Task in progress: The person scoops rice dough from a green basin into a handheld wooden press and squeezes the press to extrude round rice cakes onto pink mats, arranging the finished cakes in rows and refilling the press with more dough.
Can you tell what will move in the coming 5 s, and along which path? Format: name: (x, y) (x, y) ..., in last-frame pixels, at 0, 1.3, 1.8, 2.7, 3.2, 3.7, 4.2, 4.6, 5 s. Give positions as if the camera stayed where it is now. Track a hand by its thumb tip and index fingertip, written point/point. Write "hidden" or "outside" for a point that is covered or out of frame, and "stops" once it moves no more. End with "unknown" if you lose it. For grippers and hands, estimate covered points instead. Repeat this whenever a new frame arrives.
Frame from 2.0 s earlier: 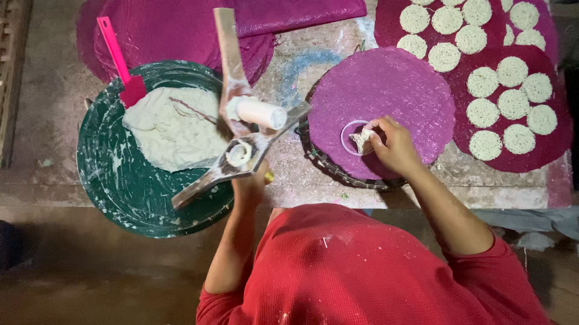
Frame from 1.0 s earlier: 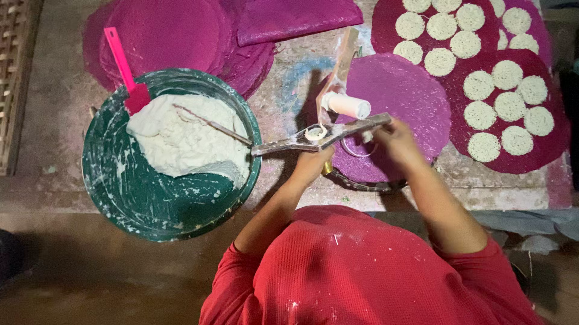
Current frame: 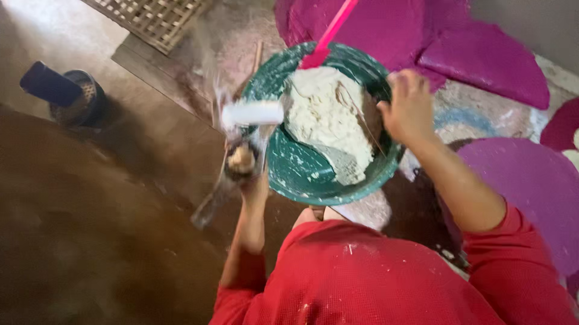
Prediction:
wooden dough press with brass cylinder: (242, 149) (242, 133) (261, 150) (265, 139) (264, 135) (266, 133) (287, 133) (322, 151) (314, 128)
flat wooden dough spatula: (360, 121) (352, 141) (327, 151) (324, 155) (335, 154) (348, 153) (366, 152) (358, 143) (349, 134)
small scrap of dough: (241, 159) (237, 138) (259, 162) (263, 149) (263, 143) (265, 141) (289, 139) hidden hidden
left hand: (255, 152)/(252, 139) (267, 139)/(262, 129) (280, 153)/(271, 140) (283, 141)/(265, 124) (284, 138)/(262, 118) (287, 134)/(262, 113) (302, 141)/(296, 118) (334, 172)/(338, 146) (331, 149)/(324, 111)
right hand: (378, 97)/(386, 78) (369, 129)/(362, 131) (301, 63)/(295, 86) (318, 149)/(314, 122) (344, 166)/(346, 154) (337, 164)/(333, 150) (382, 158)/(378, 154) (349, 175)/(347, 166) (392, 140)/(385, 134)

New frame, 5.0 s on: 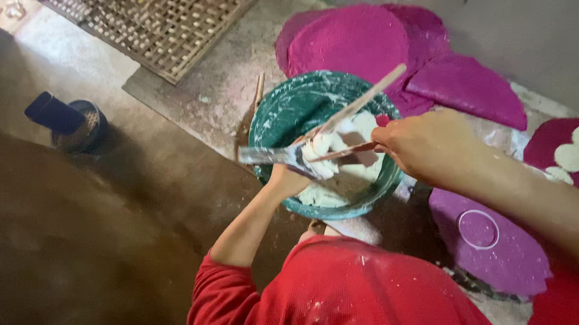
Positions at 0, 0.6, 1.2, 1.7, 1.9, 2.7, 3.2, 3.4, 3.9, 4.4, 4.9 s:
wooden dough press with brass cylinder: (315, 148) (310, 137) (289, 123) (298, 114) (296, 111) (446, 183) (560, 271) (565, 238) (548, 242) (506, 220) (513, 212)
flat wooden dough spatula: (348, 152) (339, 137) (331, 121) (341, 131) (328, 146) (303, 139) stops
left hand: (331, 167)/(323, 132) (321, 155)/(313, 124) (302, 133)/(292, 113) (308, 125)/(301, 100) (299, 118)/(273, 81) (402, 216)/(412, 204) (576, 287)/outside (566, 274)/outside (468, 153)/(501, 169) (441, 153)/(450, 164) (461, 144)/(465, 155)
right hand: (388, 156)/(381, 152) (383, 141)/(384, 139) (369, 144)/(352, 124) (350, 144)/(346, 127) (337, 158)/(332, 142) (523, 156)/(464, 118) (575, 302)/outside outside outside/(555, 298) (537, 240)/(529, 271) (537, 236)/(537, 251)

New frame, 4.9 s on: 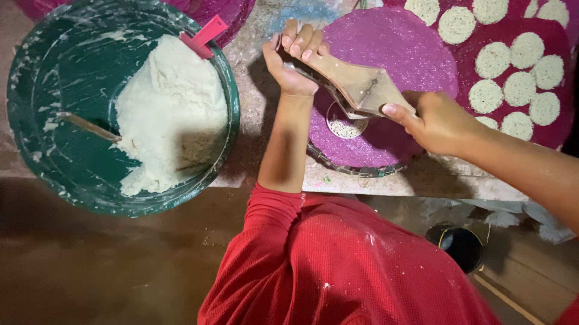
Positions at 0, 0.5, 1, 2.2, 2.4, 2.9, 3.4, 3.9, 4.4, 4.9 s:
wooden dough press with brass cylinder: (360, 90) (371, 95) (354, 89) (498, 129) (486, 126) (368, 117) (339, 101) (344, 85) (399, 49) (267, 261)
white plastic ring mold: (346, 118) (346, 118) (346, 118) (337, 97) (336, 107) (336, 111) stops
left hand: (275, 32)/(287, 45) (288, 39)/(298, 49) (269, 28)/(286, 34) (321, 127)/(329, 113) (329, 129)/(330, 126) (297, 39)/(320, 42) (266, 45)/(273, 61) (272, 22)/(279, 41) (326, 44)/(352, 32) (253, 249)/(251, 232)
right hand: (387, 107)/(402, 116) (396, 106)/(414, 134) (387, 102)/(392, 116) (511, 180)/(464, 155) (497, 177)/(449, 152) (404, 121)/(395, 153) (369, 102)/(385, 131) (377, 87)/(389, 108) (445, 62)/(454, 74) (298, 274)/(297, 210)

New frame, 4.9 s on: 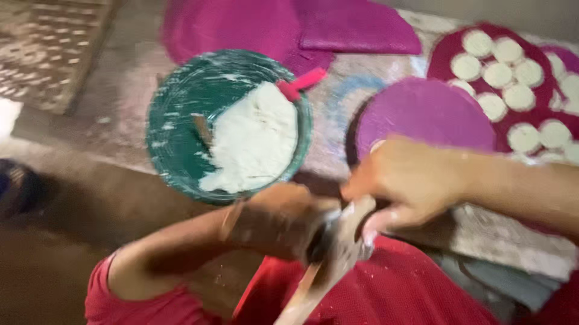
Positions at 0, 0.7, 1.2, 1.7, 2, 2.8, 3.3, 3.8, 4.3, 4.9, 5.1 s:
wooden dough press with brass cylinder: (335, 246) (162, 184) (127, 156) (171, 135) (211, 141) (203, 117) (194, 125) (207, 130) (239, 130) (317, 186) (357, 185)
flat wooden dough spatula: (204, 134) hidden hidden (218, 120) (234, 123) (264, 128) (244, 120) (225, 135) (227, 147) (229, 159) (229, 159)
left hand: (316, 242)/(314, 230) (160, 212)/(177, 196) (153, 169)/(147, 159) (180, 139)/(156, 116) (228, 155)/(223, 129) (207, 123)/(169, 92) (217, 140)/(214, 127) (217, 135)/(205, 113) (244, 175)/(254, 153) (328, 195)/(330, 177) (372, 204)/(376, 188)
right hand: (375, 241)/(374, 197) (238, 101)/(227, 104) (221, 148)/(223, 144) (213, 123)/(216, 124) (247, 153)/(225, 140) (253, 129)/(256, 128) (262, 120)/(255, 113) (229, 139)/(224, 134) (263, 98)/(223, 78) (356, 216)/(352, 208) (374, 207)/(368, 183)

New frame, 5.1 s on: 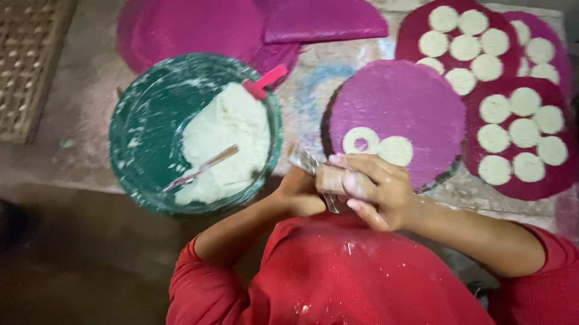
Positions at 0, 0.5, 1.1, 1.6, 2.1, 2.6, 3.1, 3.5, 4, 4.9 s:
wooden dough press with brass cylinder: (329, 181) (409, 143) (389, 123) (394, 123) (433, 123) (493, 147) (504, 154) (507, 157) (493, 157) (371, 125)
white plastic ring mold: (361, 144) (361, 144) (361, 144) (361, 144) (363, 144) (362, 145) (363, 103) (359, 130) (365, 141) (365, 140)
left hand: (349, 198)/(351, 180) (323, 87)/(370, 56) (319, 70)/(334, 83) (334, 100)/(349, 105) (339, 157)/(357, 141) (364, 167)/(347, 120) (359, 105)/(335, 72) (352, 156)/(351, 130) (364, 161)/(366, 157) (310, 85)/(318, 94)
right hand: (346, 202)/(337, 178) (451, 152)/(428, 176) (412, 135)/(421, 165) (431, 139)/(417, 161) (461, 153)/(421, 158) (505, 190)/(462, 163) (508, 197)/(466, 169) (503, 201)/(463, 173) (486, 199)/(454, 172) (395, 131)/(407, 161)

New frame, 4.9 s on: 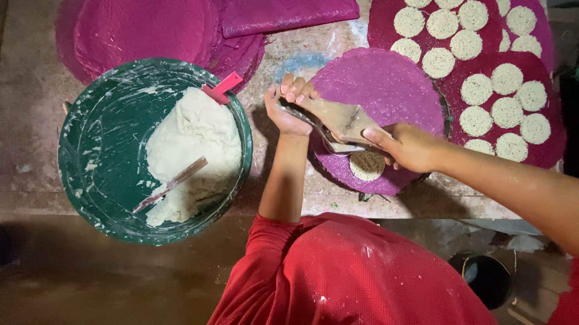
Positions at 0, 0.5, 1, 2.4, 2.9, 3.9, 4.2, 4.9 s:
wooden dough press with brass cylinder: (344, 125) (355, 112) (359, 117) (501, 130) (350, 253) (149, 165) (109, 171) (86, 186)
flat wooden dough spatula: (172, 184) (172, 184) (172, 184) (172, 184) (172, 184) (172, 184) (172, 184) (156, 196)
white plastic ring mold: (340, 138) (340, 138) (340, 138) (345, 104) (343, 95) stops
left hand: (274, 87)/(284, 95) (292, 70)/(298, 79) (292, 76)/(300, 85) (353, 135)/(348, 68) (334, 251)/(342, 232) (172, 187)/(174, 174) (140, 176)/(99, 157) (110, 179)/(90, 177)
right hand: (369, 130)/(385, 157) (380, 117)/(386, 127) (385, 116)/(400, 146) (495, 182)/(462, 159) (398, 253)/(398, 209) (126, 151)/(83, 129) (145, 169)/(115, 152) (184, 179)/(172, 166)

